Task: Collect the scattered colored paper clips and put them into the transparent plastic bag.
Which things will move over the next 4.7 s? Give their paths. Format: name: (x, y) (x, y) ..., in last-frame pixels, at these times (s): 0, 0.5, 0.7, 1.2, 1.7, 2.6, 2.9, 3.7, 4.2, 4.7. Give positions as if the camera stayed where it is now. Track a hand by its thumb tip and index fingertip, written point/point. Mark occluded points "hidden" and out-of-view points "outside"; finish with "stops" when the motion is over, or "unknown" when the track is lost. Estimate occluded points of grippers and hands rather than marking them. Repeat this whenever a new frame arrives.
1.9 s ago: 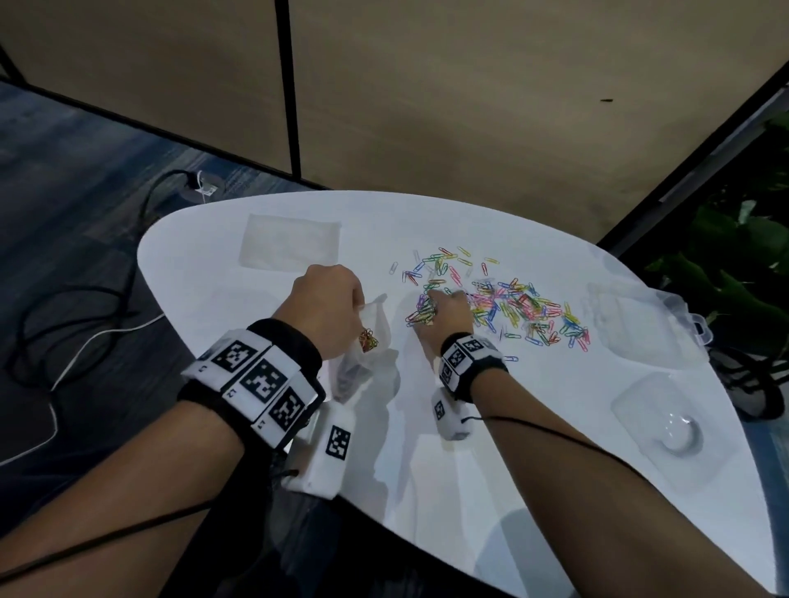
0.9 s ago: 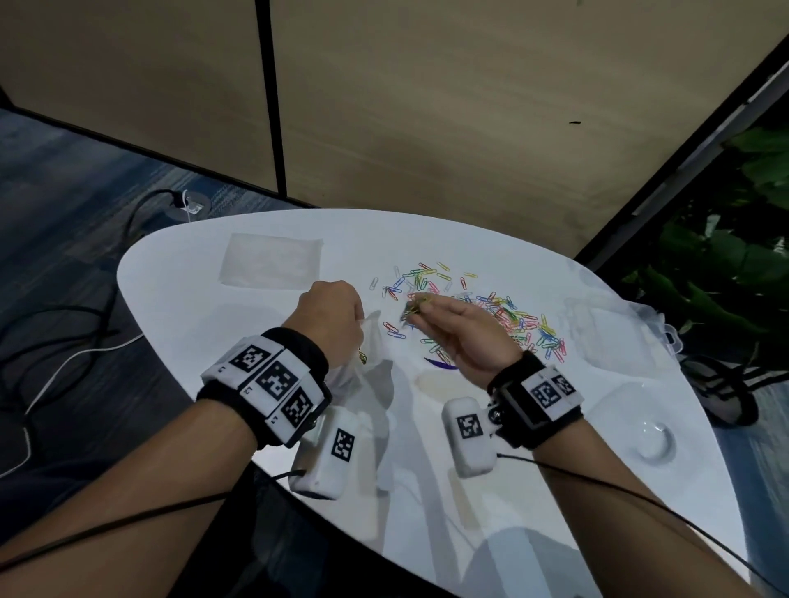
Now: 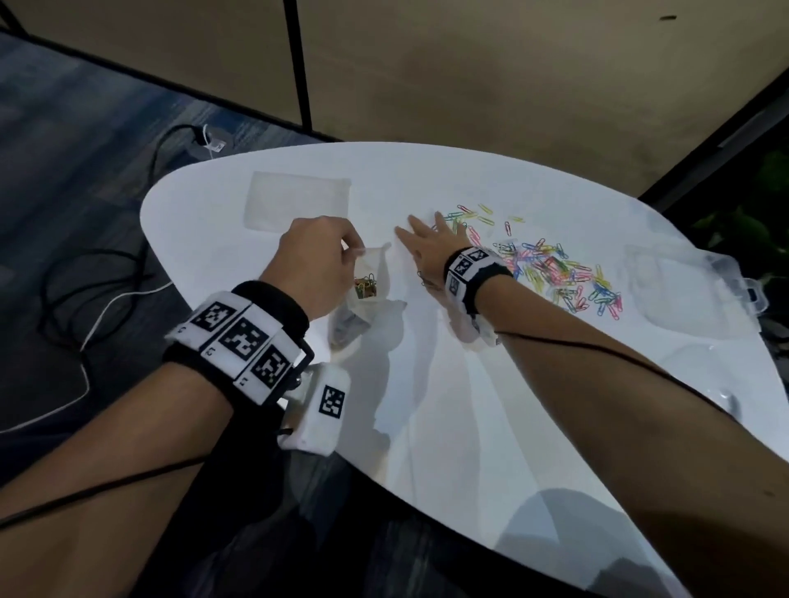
small transparent plastic bag: (360, 297) (370, 302) (378, 300) (377, 307) (368, 301) (392, 303) (407, 299) (384, 303) (397, 304) (425, 301)
left hand: (354, 245)/(361, 253) (370, 254)/(377, 263) (373, 254)/(382, 266) (375, 257)/(384, 265) (357, 255)/(367, 265) (389, 264)/(398, 272) (399, 267)/(410, 276) (373, 262)/(387, 270) (387, 268)/(401, 275) (410, 266)/(423, 272)
right hand: (427, 265)/(398, 229) (473, 264)/(469, 266) (467, 236)/(466, 237) (392, 281)/(370, 271) (441, 309)/(427, 278) (507, 261)/(498, 261) (425, 278)/(413, 278) (455, 308)/(444, 280) (522, 304)/(513, 309) (470, 266)/(457, 265)

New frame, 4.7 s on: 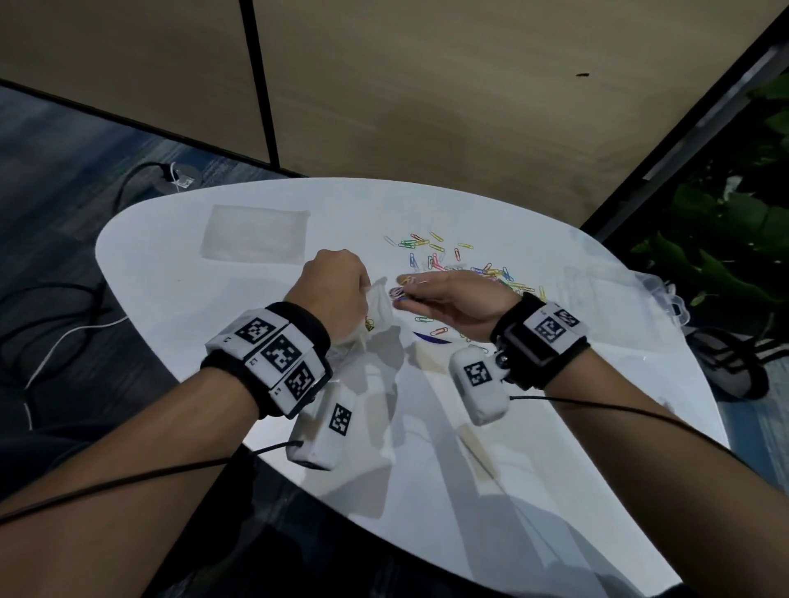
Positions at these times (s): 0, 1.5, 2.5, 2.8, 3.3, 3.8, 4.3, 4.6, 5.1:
small transparent plastic bag: (369, 321) (369, 330) (414, 341) (398, 335) (365, 316) (393, 323) (424, 324) (452, 334) (447, 322)
left hand: (353, 287)/(367, 293) (364, 291)/(370, 299) (416, 292)/(421, 303) (385, 277)/(389, 279) (354, 283)/(364, 285) (389, 291)/(394, 296) (418, 290)/(426, 296) (462, 291)/(468, 296) (443, 274)/(444, 277)
right hand: (410, 287)/(399, 286) (501, 339)/(486, 313) (431, 321)/(423, 312) (432, 288)/(418, 282) (447, 362)/(446, 325) (503, 339)/(495, 330) (519, 324)/(519, 319) (479, 305)/(474, 303) (535, 301)/(538, 284)

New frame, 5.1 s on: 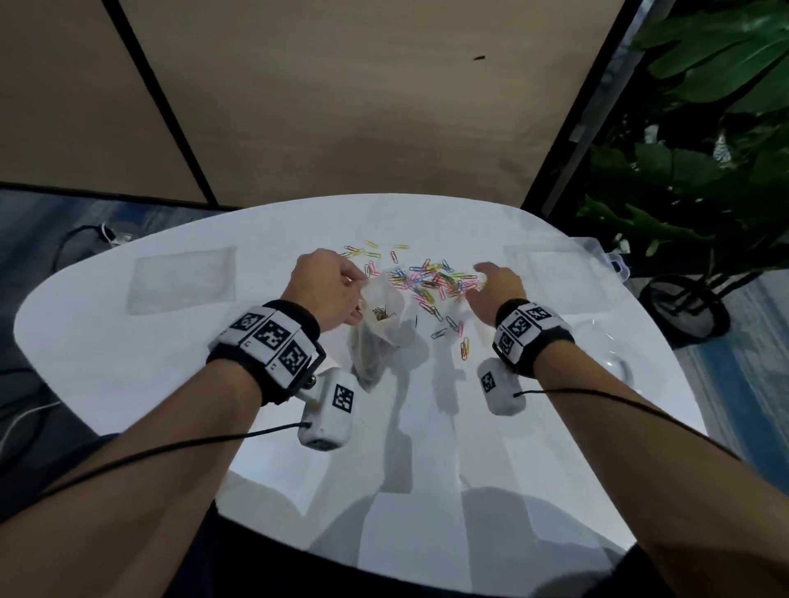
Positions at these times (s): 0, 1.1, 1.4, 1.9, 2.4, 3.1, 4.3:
small transparent plastic bag: (376, 330) (364, 324) (359, 338) (345, 321) (335, 321) (340, 318) (321, 311)
colored paper clips: (430, 284) (430, 284) (430, 284) (430, 284) (398, 278) (390, 272) (410, 280)
left hand: (362, 283)/(365, 286) (344, 283)/(357, 290) (357, 285)/(367, 287) (327, 279)/(338, 283) (312, 278)/(324, 280) (320, 277)/(332, 277) (297, 272)/(313, 272)
right hand: (471, 288)/(473, 271) (427, 269)/(422, 264) (374, 309)/(363, 304) (454, 362)/(487, 316) (427, 294)/(426, 269) (411, 269)/(404, 270) (433, 269)/(444, 255)

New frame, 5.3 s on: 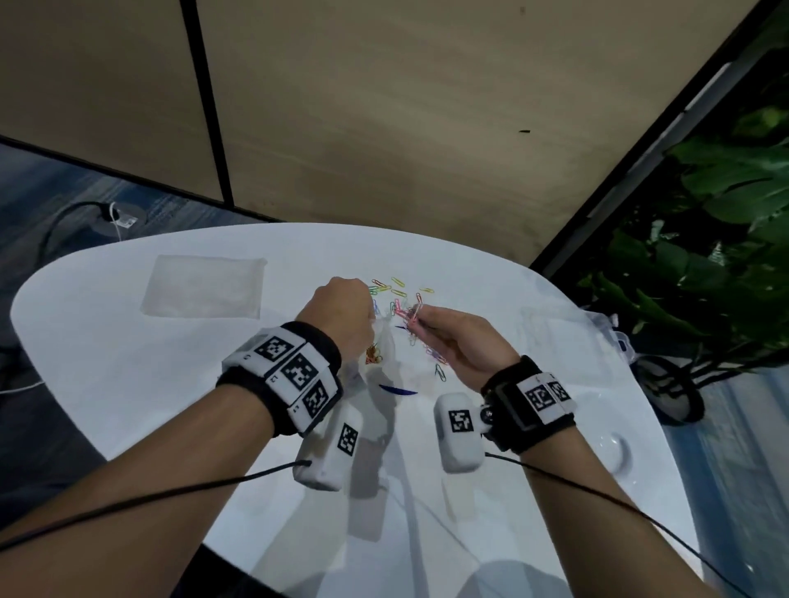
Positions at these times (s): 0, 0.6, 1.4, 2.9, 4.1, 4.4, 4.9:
small transparent plastic bag: (374, 355) (346, 363) (345, 355) (337, 355) (352, 352) (342, 366) (338, 349)
colored paper clips: (411, 314) (399, 320) (399, 320) (399, 320) (390, 315) (410, 313) (410, 313)
left hand: (360, 320)/(368, 323) (336, 317)/(345, 319) (330, 320)/(342, 322) (322, 320)/(337, 324) (339, 315)/(347, 322) (340, 317)/(347, 329) (319, 309)/(332, 311)
right hand: (421, 315)/(413, 316) (361, 336)/(337, 343) (447, 363)/(437, 365) (441, 380)/(464, 369) (395, 307)/(384, 306) (356, 343)/(349, 334) (442, 328)/(470, 323)

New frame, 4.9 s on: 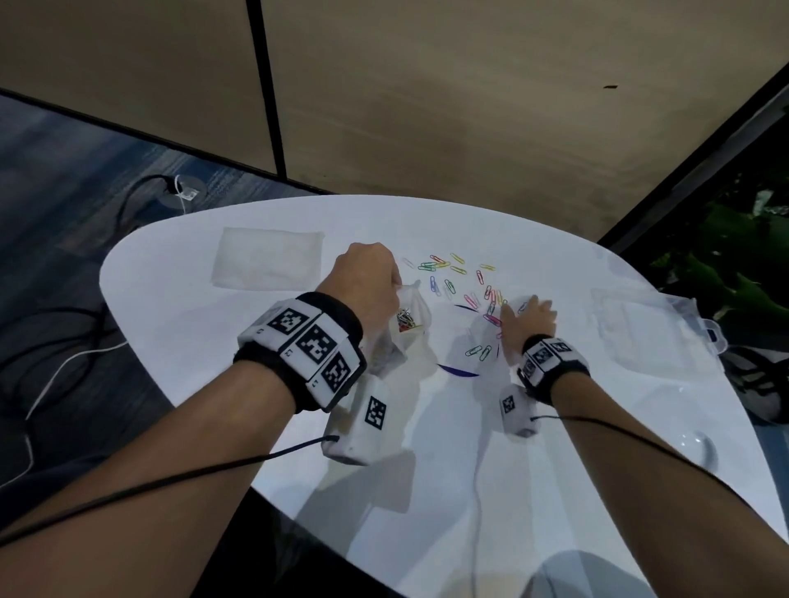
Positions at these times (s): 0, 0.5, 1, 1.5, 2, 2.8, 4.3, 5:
small transparent plastic bag: (403, 328) (398, 330) (401, 328) (403, 331) (382, 326) (389, 326) stops
colored paper clips: (472, 300) (441, 268) (459, 296) (420, 296) (453, 301) (481, 329) (492, 325) (487, 340)
left hand: (385, 286)/(397, 288) (386, 285)/(400, 287) (387, 285)/(400, 288) (400, 290)/(407, 296) (361, 284)/(376, 286) (380, 285)/(391, 290) (376, 283)/(391, 286) (376, 287)/(388, 291)
right hand: (503, 308)/(533, 304) (432, 282)/(433, 256) (465, 295)/(462, 297) (418, 302)/(414, 292) (467, 264)/(480, 252) (475, 332)/(455, 294) (517, 306)/(512, 295) (504, 339)/(497, 344)

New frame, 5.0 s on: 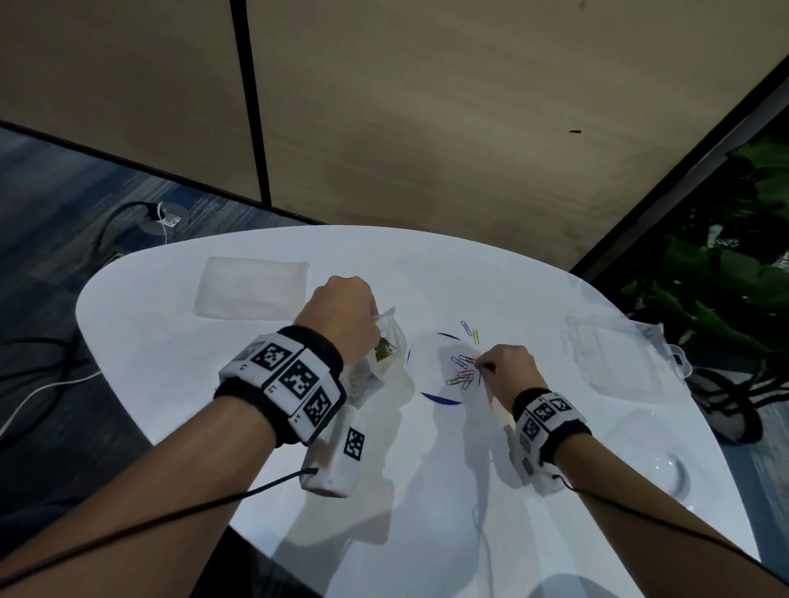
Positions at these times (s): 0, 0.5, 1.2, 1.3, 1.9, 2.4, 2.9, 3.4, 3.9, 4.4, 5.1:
colored paper clips: (469, 367) (396, 343) (455, 379) (453, 379) (455, 397) (459, 398) (459, 398) (461, 402) stops
left hand: (361, 318)/(373, 322) (378, 319)/(385, 322) (360, 319)/(370, 320) (362, 318)/(372, 319) (357, 325)/(370, 325) (363, 323)/(374, 322) (360, 322)/(371, 319) (365, 325)/(372, 320) (364, 326)/(372, 321) (371, 325)/(380, 324) (365, 326)/(371, 319)
right hand: (486, 366)/(479, 371) (397, 330)/(393, 324) (457, 336)/(465, 317) (452, 347)/(452, 326) (470, 402)/(461, 404) (444, 329)/(447, 322) (459, 344)/(449, 334) (467, 447)/(453, 396) (476, 402)/(468, 410) (428, 333)/(425, 326) (504, 414)/(485, 384)

